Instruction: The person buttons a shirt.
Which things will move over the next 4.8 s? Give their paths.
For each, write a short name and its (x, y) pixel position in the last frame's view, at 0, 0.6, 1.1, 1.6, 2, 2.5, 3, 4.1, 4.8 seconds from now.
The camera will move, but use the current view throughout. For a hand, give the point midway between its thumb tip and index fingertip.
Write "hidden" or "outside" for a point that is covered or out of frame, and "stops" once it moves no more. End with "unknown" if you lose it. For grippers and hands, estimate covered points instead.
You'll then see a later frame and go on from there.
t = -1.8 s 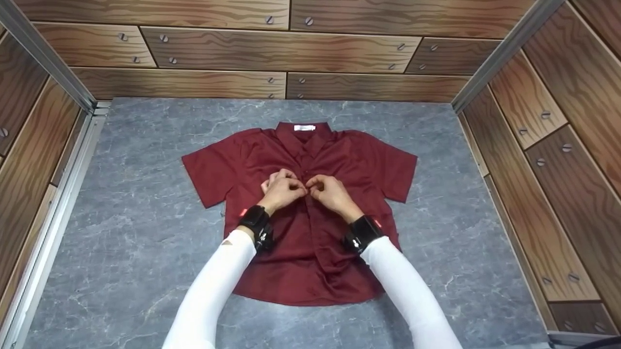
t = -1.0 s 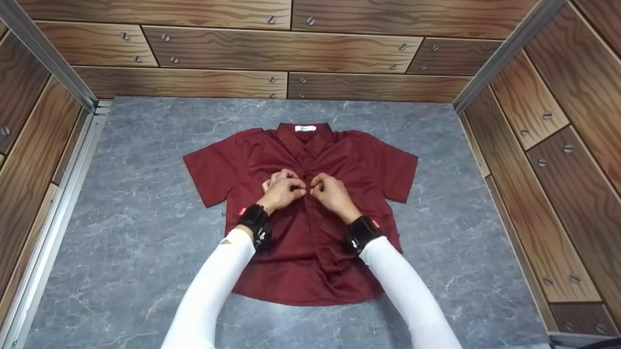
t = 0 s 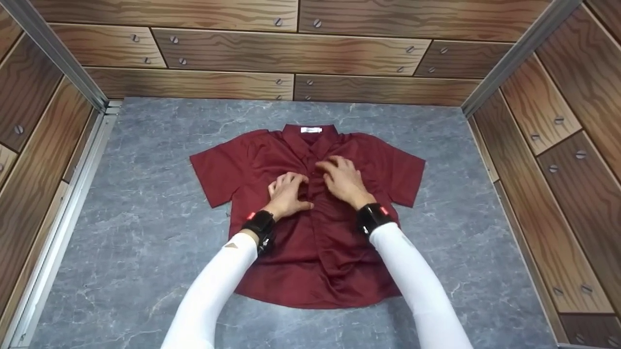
dark red short-sleeved shirt: (313, 205) (314, 197) (315, 190) stops
right hand: (330, 174) (325, 167) (328, 166) (330, 201) (327, 213) (334, 210) (333, 208) (327, 207) (329, 204)

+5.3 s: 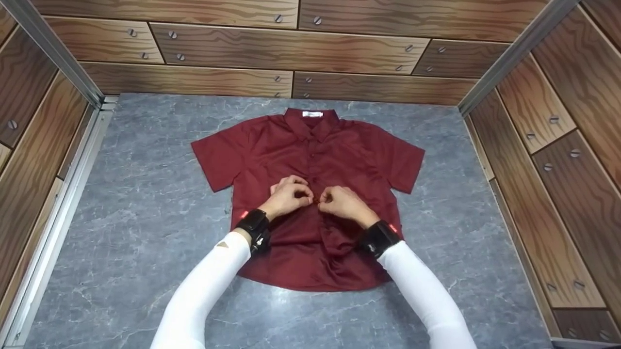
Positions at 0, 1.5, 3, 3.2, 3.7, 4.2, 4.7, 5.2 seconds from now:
right hand: (330, 210) (328, 202) (327, 203) (328, 204) (329, 204) (329, 206) (329, 177) (321, 171)

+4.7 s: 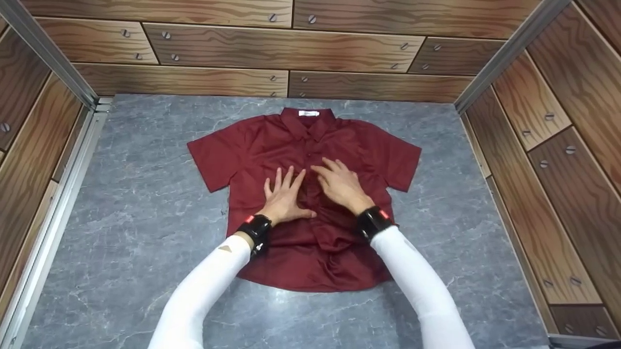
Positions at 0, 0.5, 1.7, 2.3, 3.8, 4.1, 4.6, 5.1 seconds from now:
dark red short-sleeved shirt: (310, 188) (310, 186) hidden (312, 173) stops

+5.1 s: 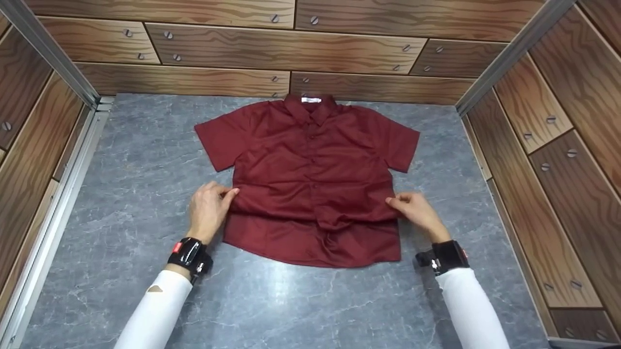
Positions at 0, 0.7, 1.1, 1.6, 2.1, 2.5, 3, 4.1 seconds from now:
left hand: (247, 195) (247, 182) (246, 176) (250, 184) (249, 180) (247, 157) (248, 156) (320, 204)
right hand: (398, 207) (398, 194) (400, 190) (403, 182) (402, 186) (396, 167) (379, 166) (337, 191)

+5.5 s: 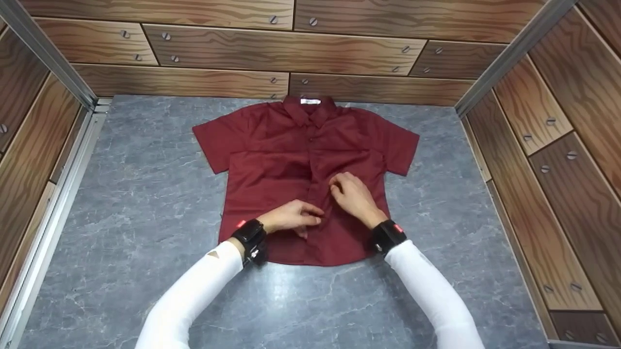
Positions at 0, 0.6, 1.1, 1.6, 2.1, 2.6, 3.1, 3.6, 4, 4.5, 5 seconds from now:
dark red short-sleeved shirt: (310, 178) (309, 178) (309, 186) (307, 199) stops
left hand: (331, 220) (322, 180) (319, 199) (321, 214) (314, 191) (315, 190) stops
right hand: (340, 190) (326, 177) (327, 194) unknown

